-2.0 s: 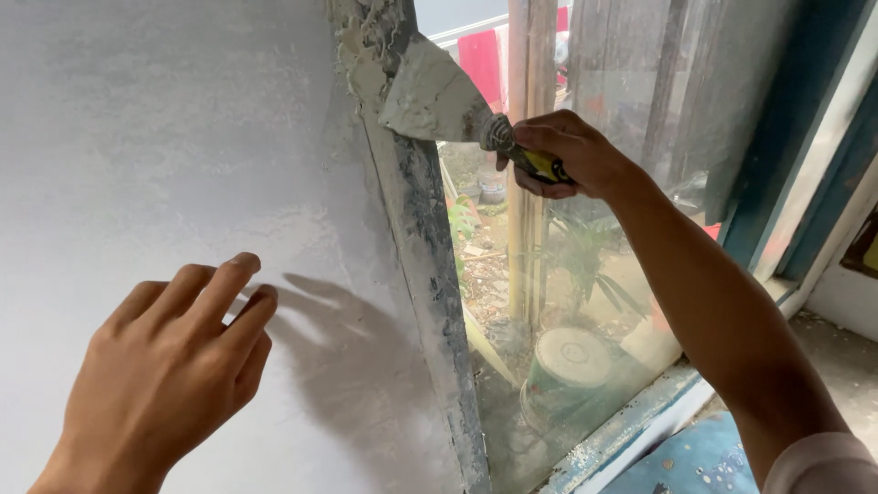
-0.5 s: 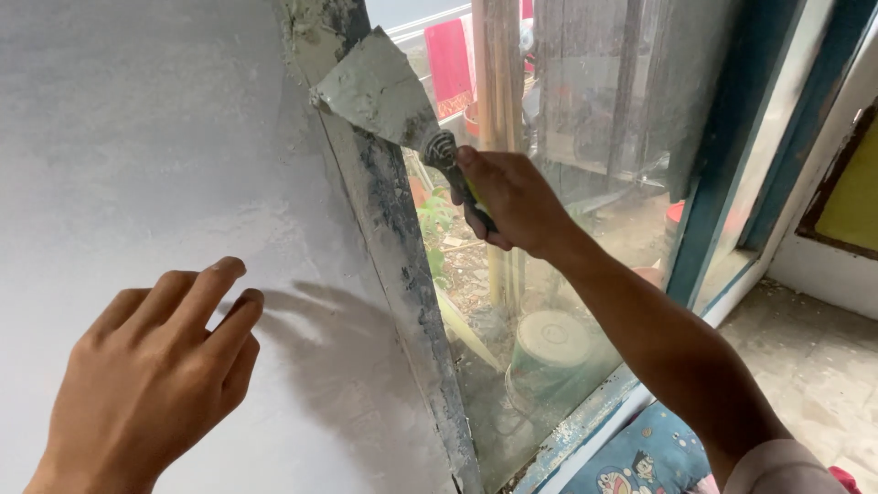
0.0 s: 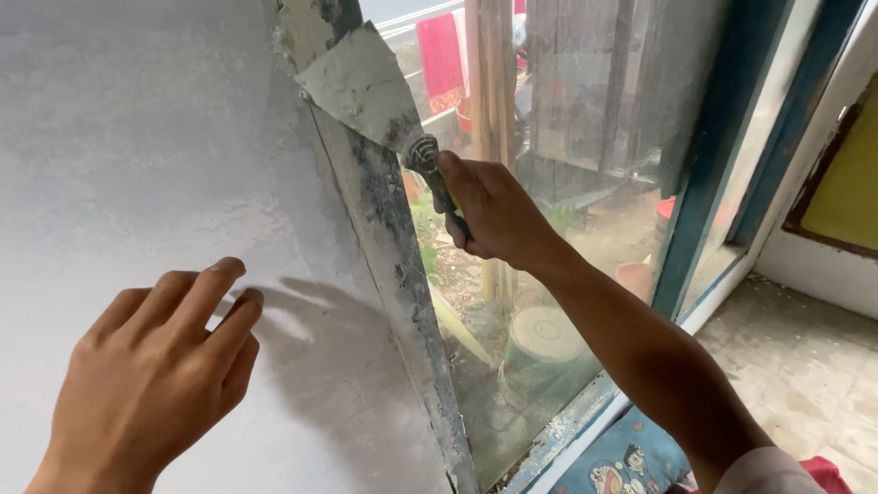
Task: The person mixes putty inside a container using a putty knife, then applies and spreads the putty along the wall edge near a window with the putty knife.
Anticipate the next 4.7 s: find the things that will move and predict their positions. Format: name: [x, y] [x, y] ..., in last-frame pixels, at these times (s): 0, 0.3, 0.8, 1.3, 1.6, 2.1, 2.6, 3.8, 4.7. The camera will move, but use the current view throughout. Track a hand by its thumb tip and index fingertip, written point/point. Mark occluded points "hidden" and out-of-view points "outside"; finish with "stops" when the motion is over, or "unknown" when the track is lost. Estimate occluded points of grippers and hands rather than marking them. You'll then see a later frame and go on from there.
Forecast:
putty knife with black and yellow handle: [398, 126] [392, 38] [430, 58] [382, 34] [399, 50] [433, 66] [368, 45] [379, 95] [346, 37]
left hand: [236, 326]/[240, 305] [256, 326]/[259, 303] [247, 319]/[250, 297] [237, 345]/[237, 318] [218, 359]/[216, 331] [221, 336]/[222, 311] [272, 310]/[279, 287] [232, 303]/[240, 297] [219, 311]/[230, 295]
right hand: [445, 153]/[447, 214] [445, 57]/[436, 134] [480, 83]/[482, 138] [427, 44]/[448, 87] [446, 60]/[468, 100] [480, 72]/[498, 103] [408, 51]/[472, 108] [431, 125]/[452, 173] [389, 55]/[420, 132]

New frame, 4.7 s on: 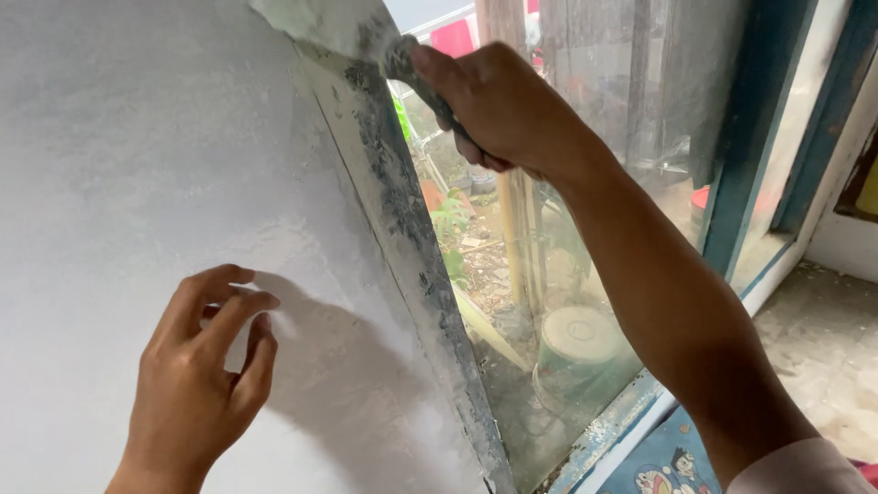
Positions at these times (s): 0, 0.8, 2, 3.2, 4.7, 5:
putty knife with black and yellow handle: [377, 41] [398, 89] [443, 209] [433, 217] [484, 322] [444, 285]
left hand: [263, 321]/[273, 305] [255, 319]/[264, 307] [225, 323]/[236, 313] [217, 330]/[220, 324] [233, 329]/[240, 325] [229, 331]/[235, 327]
right hand: [421, 56]/[454, 133] [449, 109]/[454, 160] [484, 213]/[505, 222] [480, 250]/[488, 283] [519, 346]/[517, 371] [470, 325]/[446, 358]

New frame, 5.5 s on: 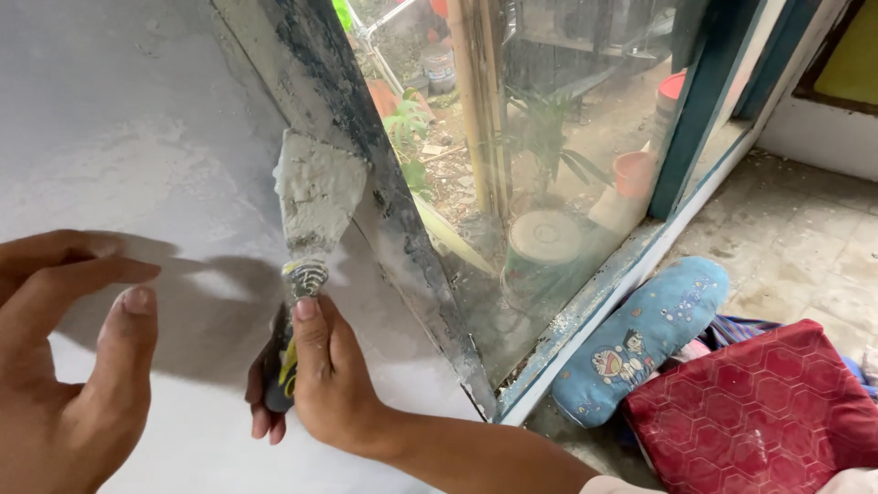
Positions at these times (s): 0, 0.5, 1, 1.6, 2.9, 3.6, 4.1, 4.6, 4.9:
putty knife with black and yellow handle: [309, 250] [350, 189] [395, 216] [384, 211] [464, 298] [414, 278] [324, 326] [417, 231] [453, 304]
left hand: [135, 302]/[128, 299] [114, 312]/[116, 314] [113, 313]/[112, 311] [104, 287]/[101, 293] [308, 315]/[296, 269] [238, 459]/[212, 381] outside/[132, 425] [237, 462]/[188, 392] [250, 439]/[185, 378]
right hand: [309, 298]/[277, 316] [385, 234]/[377, 274] [427, 249]/[422, 280] [439, 246]/[443, 285] [491, 319]/[506, 337] [428, 306]/[396, 333] [336, 349]/[298, 396] [450, 260]/[437, 289] [477, 324]/[481, 349]

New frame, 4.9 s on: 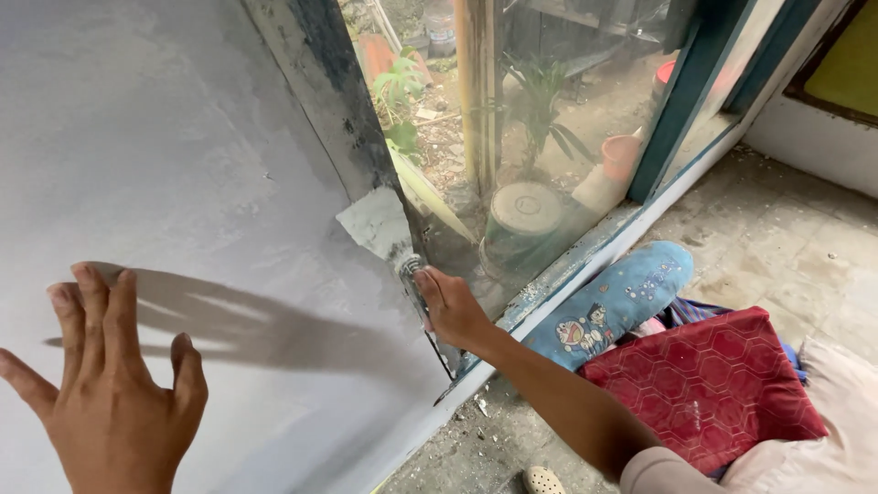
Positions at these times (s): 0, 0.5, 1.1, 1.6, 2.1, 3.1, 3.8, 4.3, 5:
putty knife with black and yellow handle: [399, 252] [404, 147] [440, 242] [433, 258] [400, 233] [429, 291] [452, 275] [435, 255] [419, 255]
left hand: [176, 339]/[117, 276] [193, 334]/[122, 272] [197, 336]/[119, 279] [201, 340]/[115, 280] [205, 340]/[116, 278] [205, 346]/[121, 284] [205, 340]/[124, 290] [218, 346]/[139, 300] [301, 384]/[301, 358]
right hand: [418, 273]/[421, 298] [424, 180]/[430, 204] [459, 265]/[469, 281] [450, 281]/[462, 288] [416, 253]/[416, 262] [446, 304]/[458, 309] [474, 276]/[474, 265] [448, 256]/[462, 242] [434, 257]/[446, 245]

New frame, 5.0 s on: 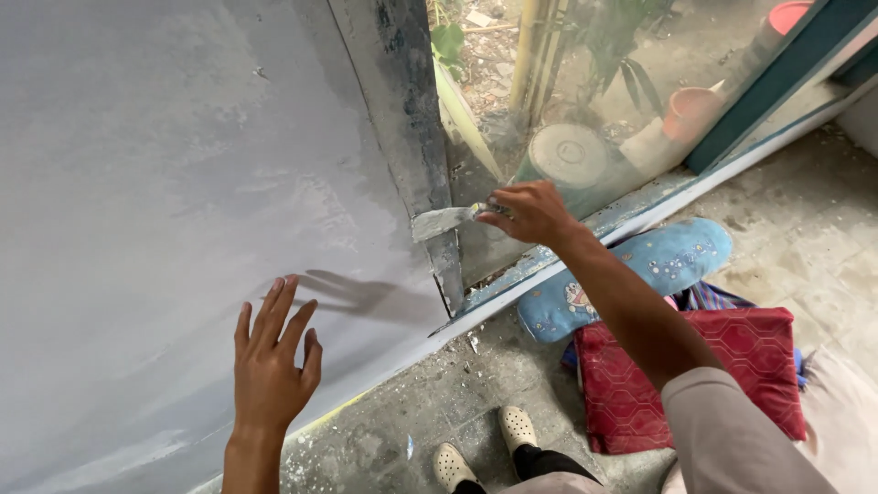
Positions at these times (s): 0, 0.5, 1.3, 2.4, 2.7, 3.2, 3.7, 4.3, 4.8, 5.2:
putty knife with black and yellow handle: [462, 214] [482, 273] [435, 311] [386, 321] [422, 311] [436, 320] [451, 316] [486, 310] [522, 250] [494, 271]
left hand: [311, 334]/[316, 306] [295, 360]/[304, 339] [285, 424]/[295, 405] [237, 440]/[246, 420] [247, 436]/[256, 416] [269, 419]/[278, 399] [284, 412]/[294, 395] [279, 415]/[289, 398] [292, 420]/[298, 402] [386, 372]/[390, 355]
right hand: [479, 221]/[495, 209] [500, 291]/[481, 303] [442, 323]/[428, 347] [402, 331]/[369, 359] [429, 329]/[396, 356] [447, 333]/[417, 362] [459, 331]/[430, 358] [499, 332]/[507, 326] [538, 262]/[553, 254] [512, 280]/[525, 265]

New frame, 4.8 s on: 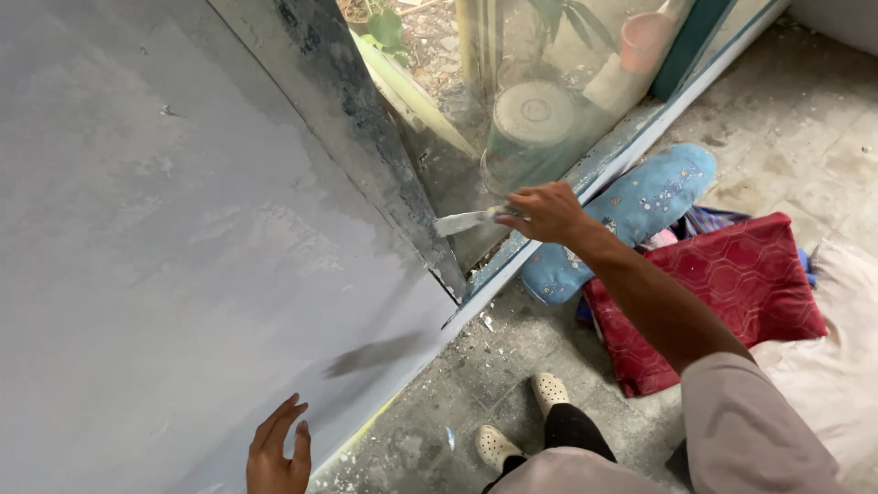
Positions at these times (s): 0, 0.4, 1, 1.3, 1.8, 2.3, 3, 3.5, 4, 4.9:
putty knife with black and yellow handle: [480, 217] [460, 243] [463, 233] [498, 212] [477, 229] [476, 244] [495, 251] [450, 275] [444, 273] [379, 301]
left hand: [302, 424]/[304, 408] [378, 360]/[378, 344] [388, 328]/[389, 316] [379, 352]/[379, 340] [401, 315]/[403, 302] [395, 317]/[397, 302] [383, 325]/[385, 309] [351, 371]/[354, 357] [335, 395]/[340, 380] [316, 428]/[321, 412]
right hand: [497, 224]/[510, 213] [477, 246]/[487, 230] [481, 237]/[488, 221] [515, 216]/[525, 203] [492, 230]/[502, 217] [491, 248]/[502, 234] [516, 264]/[521, 262] [460, 290]/[464, 300] [452, 284]/[457, 292] [388, 315]/[364, 342]

